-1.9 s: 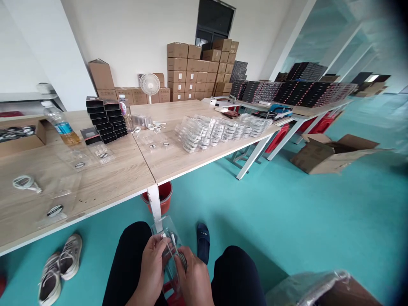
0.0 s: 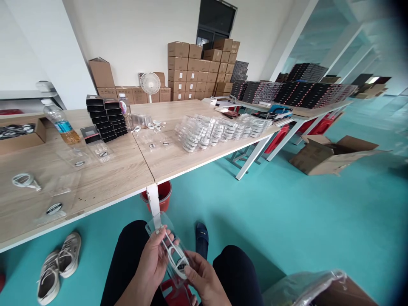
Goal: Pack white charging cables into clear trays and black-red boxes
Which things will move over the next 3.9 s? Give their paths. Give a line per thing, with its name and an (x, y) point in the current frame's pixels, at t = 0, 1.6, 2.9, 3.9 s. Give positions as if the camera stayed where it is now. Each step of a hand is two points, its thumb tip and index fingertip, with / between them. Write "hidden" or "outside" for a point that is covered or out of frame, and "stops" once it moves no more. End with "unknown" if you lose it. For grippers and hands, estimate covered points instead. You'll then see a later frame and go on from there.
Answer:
white coiled charging cable: (177, 258) (175, 278) (185, 274) (182, 261)
clear plastic tray: (172, 255) (175, 269) (182, 265) (180, 253)
left hand: (165, 226)/(164, 227) (177, 245)/(176, 251) (184, 244)/(183, 244) (180, 236)/(173, 218)
right hand: (187, 265)/(180, 252) (179, 266)/(175, 265) (185, 243)/(173, 245) (187, 261)/(183, 244)

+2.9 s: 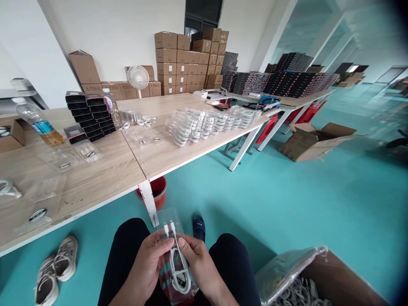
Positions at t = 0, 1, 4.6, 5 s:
white coiled charging cable: (178, 266) (177, 253) (229, 247) (246, 243)
clear plastic tray: (175, 258) (174, 246) (231, 245) (250, 243)
black-red retail box: hidden hidden (169, 250) (192, 261)
left hand: (177, 237)/(177, 238) (173, 230)/(167, 213) (165, 239)/(178, 242) (181, 226)/(207, 223)
right hand: (178, 237)/(167, 239) (181, 253)/(177, 237) (261, 233)/(259, 226) (282, 230)/(279, 222)

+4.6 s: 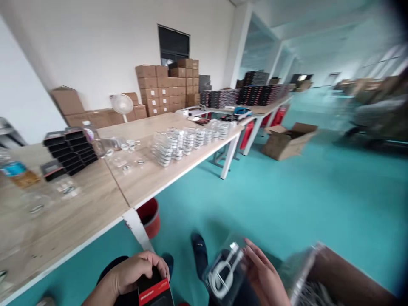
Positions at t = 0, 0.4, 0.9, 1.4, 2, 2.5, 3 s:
white coiled charging cable: (223, 272) (237, 263) (234, 239) outside outside outside outside
clear plastic tray: (225, 269) (241, 262) (235, 238) outside outside outside outside
black-red retail box: (155, 292) (179, 300) (187, 303) (194, 305) outside outside outside
left hand: (151, 278)/(165, 279) (165, 258)/(194, 248) unknown
right hand: (250, 248)/(249, 239) (266, 241)/(264, 232) (258, 215)/(256, 207) (202, 271)/(199, 268) (205, 295)/(201, 296) (202, 297)/(205, 296) outside

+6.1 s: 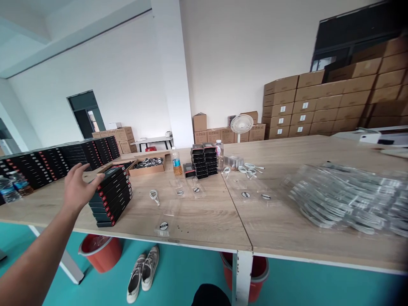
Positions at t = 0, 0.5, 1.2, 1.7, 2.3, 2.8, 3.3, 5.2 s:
white coiled charging cable: (154, 197) (154, 197) (160, 198) (156, 180) outside outside outside hidden
left hand: (102, 174)/(90, 165) (181, 188)/(182, 179) (167, 193)/(170, 187) (159, 184)/(163, 185) outside outside outside (242, 283)/(247, 273)

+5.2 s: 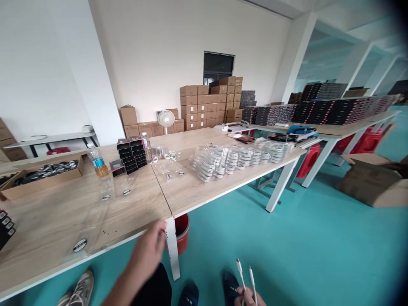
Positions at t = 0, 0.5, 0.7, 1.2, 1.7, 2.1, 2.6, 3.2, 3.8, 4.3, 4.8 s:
white coiled charging cable: hidden hidden (223, 289) outside outside outside outside outside outside outside outside
clear plastic tray: (126, 188) (138, 198) (184, 252) outside outside outside outside outside outside outside outside
left hand: (164, 238)/(168, 229) (144, 213)/(151, 215) (190, 280)/(199, 281) (195, 285)/(191, 272) outside/(200, 292) (202, 294)/(200, 301) (196, 287)/(191, 295) (197, 287)/(194, 284) (197, 287)/(195, 293) (188, 279)/(187, 277) (199, 291)/(195, 294)

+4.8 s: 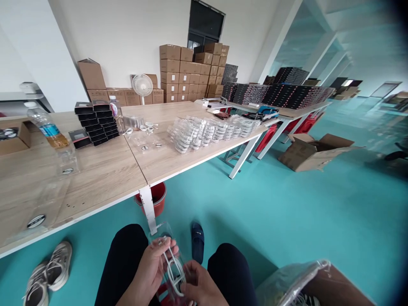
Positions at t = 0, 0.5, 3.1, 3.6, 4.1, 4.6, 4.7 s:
white coiled charging cable: (173, 270) (173, 283) hidden hidden hidden (215, 256) (223, 251)
clear plastic tray: (171, 263) (171, 270) hidden hidden hidden (218, 251) (225, 249)
black-red retail box: (80, 138) (80, 138) (80, 138) (77, 129) (92, 165) (168, 258) (174, 265)
left hand: (172, 237)/(169, 239) (177, 245)/(172, 249) (91, 135)/(87, 132) (80, 129)/(80, 127) (44, 127)/(41, 133) (172, 241)/(171, 241) (171, 240)/(179, 248)

